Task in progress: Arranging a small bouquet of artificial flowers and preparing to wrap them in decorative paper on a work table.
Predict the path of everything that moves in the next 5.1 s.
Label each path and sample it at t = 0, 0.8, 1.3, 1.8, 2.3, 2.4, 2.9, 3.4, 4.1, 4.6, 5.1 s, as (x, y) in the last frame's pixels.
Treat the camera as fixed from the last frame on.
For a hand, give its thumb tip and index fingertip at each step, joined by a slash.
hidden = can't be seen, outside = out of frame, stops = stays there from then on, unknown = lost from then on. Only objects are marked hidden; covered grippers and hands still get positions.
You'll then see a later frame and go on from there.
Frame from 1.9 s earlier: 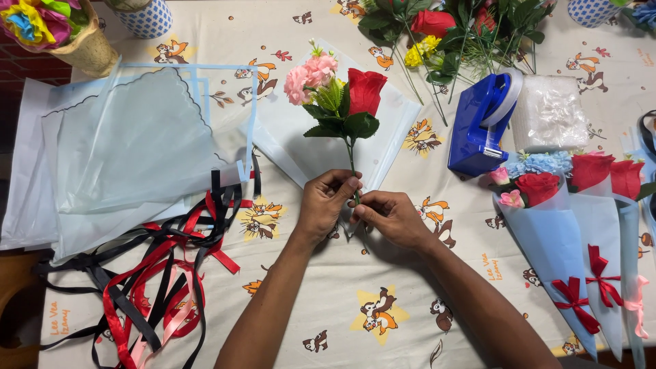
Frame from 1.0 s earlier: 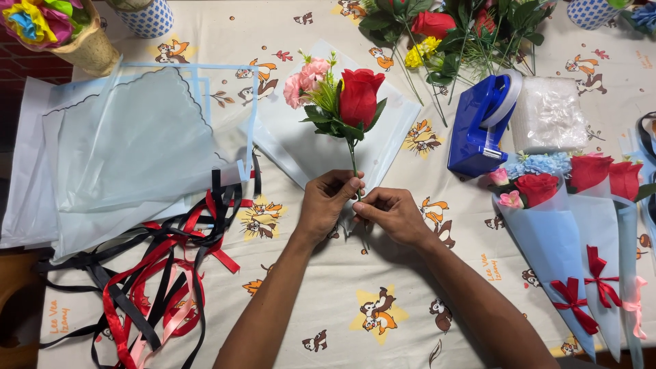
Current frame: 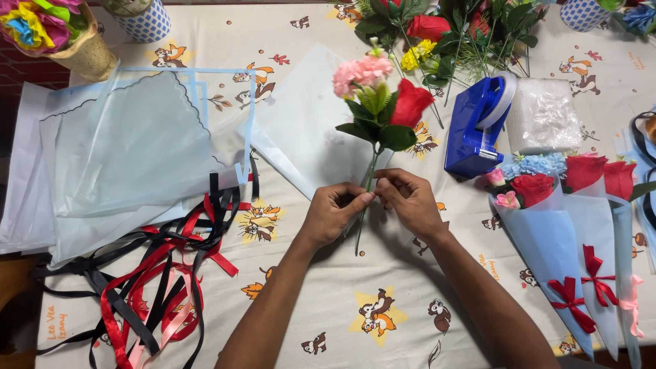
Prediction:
small bouquet of red rose with pink and yellow flowers: (382, 118) (412, 112) (408, 113) (411, 111) (420, 108) (418, 108) (412, 103) (382, 92) stops
folded pale blue wrapping sheet: (330, 135) (330, 135) (336, 134) (341, 133) stops
left hand: (372, 194)/(371, 196) (369, 198)/(370, 195) (367, 205)/(370, 199) (371, 206)/(378, 209) (366, 195)/(374, 208) (365, 195)/(373, 208) (361, 191)/(372, 203) (354, 183)/(360, 198) stops
right hand: (381, 179)/(373, 181) (381, 169)/(376, 173) (376, 176)/(373, 177) (378, 176)/(376, 176) (384, 165)/(381, 167) (383, 165)/(380, 166) (381, 161)/(377, 161) (512, 137)/(507, 132) (495, 144)/(490, 154) (492, 161)/(492, 177) (492, 157)/(497, 177)

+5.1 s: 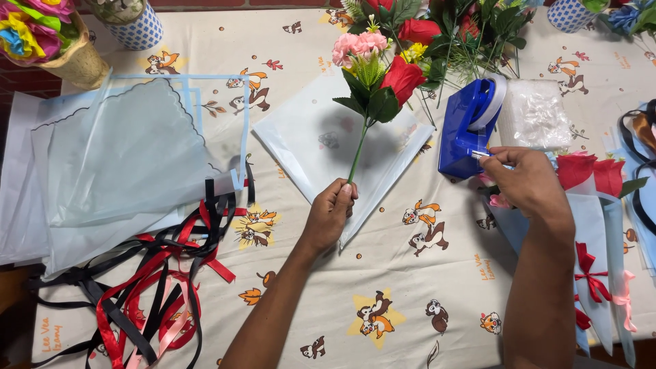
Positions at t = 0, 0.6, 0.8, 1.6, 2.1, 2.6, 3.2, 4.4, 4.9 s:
small bouquet of red rose with pink and yellow flowers: (373, 98) (375, 98) (375, 98) (408, 108) (410, 109) (406, 109) (419, 122) (397, 106) (409, 109)
left hand: (349, 186)/(355, 201) (349, 187)/(355, 202) (350, 187)/(355, 202) (357, 192)/(366, 203) stops
right hand: (483, 157)/(489, 177) (489, 170)/(485, 180) (488, 162)/(490, 169) (374, 189)/(375, 173) (368, 188)/(374, 175) (368, 188)/(383, 174) (371, 185)/(364, 186) (356, 184)/(355, 181) (359, 185)/(356, 182)

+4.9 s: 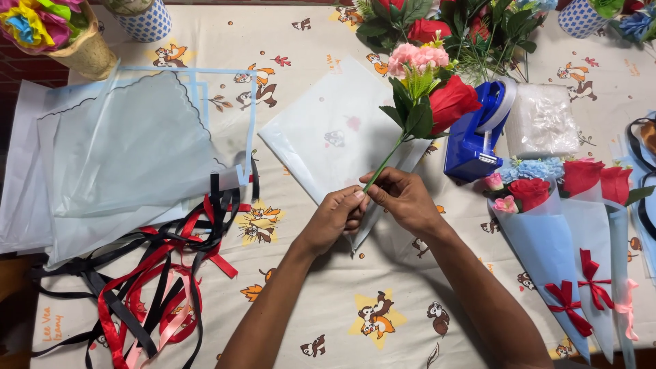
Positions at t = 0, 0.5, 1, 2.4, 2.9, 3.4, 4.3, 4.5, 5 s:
small bouquet of red rose with pink and yellow flowers: (420, 110) (415, 114) (410, 112) (399, 112) (404, 116) (396, 110) (352, 137) (361, 138) (358, 138)
left hand: (363, 191)/(367, 210) (367, 204)/(368, 220) (368, 199)/(376, 213) (373, 201)/(379, 213) (371, 203)/(376, 221) (372, 200)/(382, 214) (358, 185)/(359, 184) (363, 187)/(362, 190) (362, 188)/(363, 188)
right hand: (367, 184)/(363, 181) (370, 200)/(367, 199) (370, 192)/(374, 195) (372, 194)/(377, 195) (370, 198)/(373, 199) (372, 192)/(372, 192) (357, 215)/(355, 212) stops

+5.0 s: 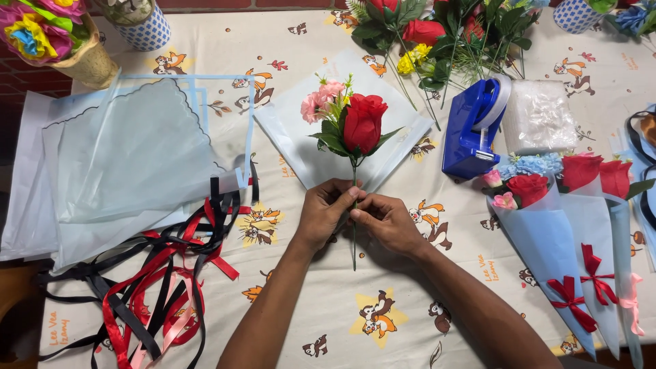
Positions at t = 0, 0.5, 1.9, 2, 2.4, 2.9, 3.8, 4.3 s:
small bouquet of red rose with pink and yellow flowers: (353, 138) (352, 139) (393, 88) (371, 85) (356, 101) (356, 106) stops
folded pale blue wrapping sheet: (340, 135) (340, 135) (362, 158) (362, 160) (352, 169) stops
left hand: (357, 187)/(359, 188) (357, 186)/(358, 186) (381, 236)/(376, 205) (379, 239)/(375, 209) (331, 207)/(328, 197) (313, 178)/(293, 159) (360, 138)/(351, 132) (359, 136)/(356, 134)
right hand: (353, 213)/(351, 214) (347, 227)/(346, 221) (383, 173)/(379, 173) (366, 168)/(365, 167) (356, 171)/(360, 159) (356, 174)/(356, 163) (355, 181)/(356, 173) (357, 172)/(359, 162)

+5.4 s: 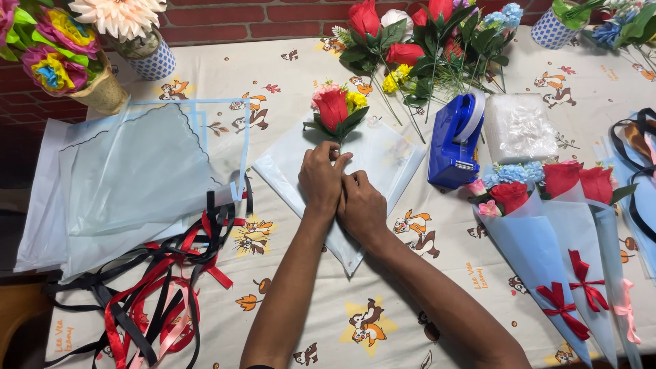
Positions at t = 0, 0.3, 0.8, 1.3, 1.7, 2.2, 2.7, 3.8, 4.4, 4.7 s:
left hand: (352, 155)/(338, 149) (353, 157)/(344, 156) (346, 164)/(344, 161) (343, 172)/(343, 169) (349, 196)/(346, 165) (353, 209)/(346, 164) (354, 212)/(346, 167) (356, 217)/(343, 167) stops
right hand: (341, 186)/(343, 182) (342, 185)/(345, 185) (344, 187)/(345, 181) (344, 189)/(343, 181) (348, 204)/(348, 183) (340, 223)/(346, 180) (342, 226)/(346, 184) (465, 161)/(472, 162) (470, 153)/(469, 160) (462, 165)/(465, 173)

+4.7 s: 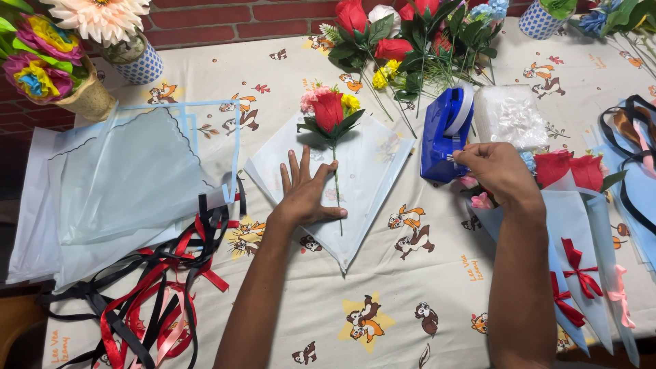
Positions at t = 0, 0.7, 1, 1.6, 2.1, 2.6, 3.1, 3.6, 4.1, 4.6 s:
right hand: (453, 159)/(456, 167) (453, 168)/(458, 177) (458, 172)/(463, 183) (379, 205)/(375, 198) (343, 187)/(343, 173) (337, 184)/(339, 170) (337, 183)/(346, 165) (341, 185)/(358, 171) stops

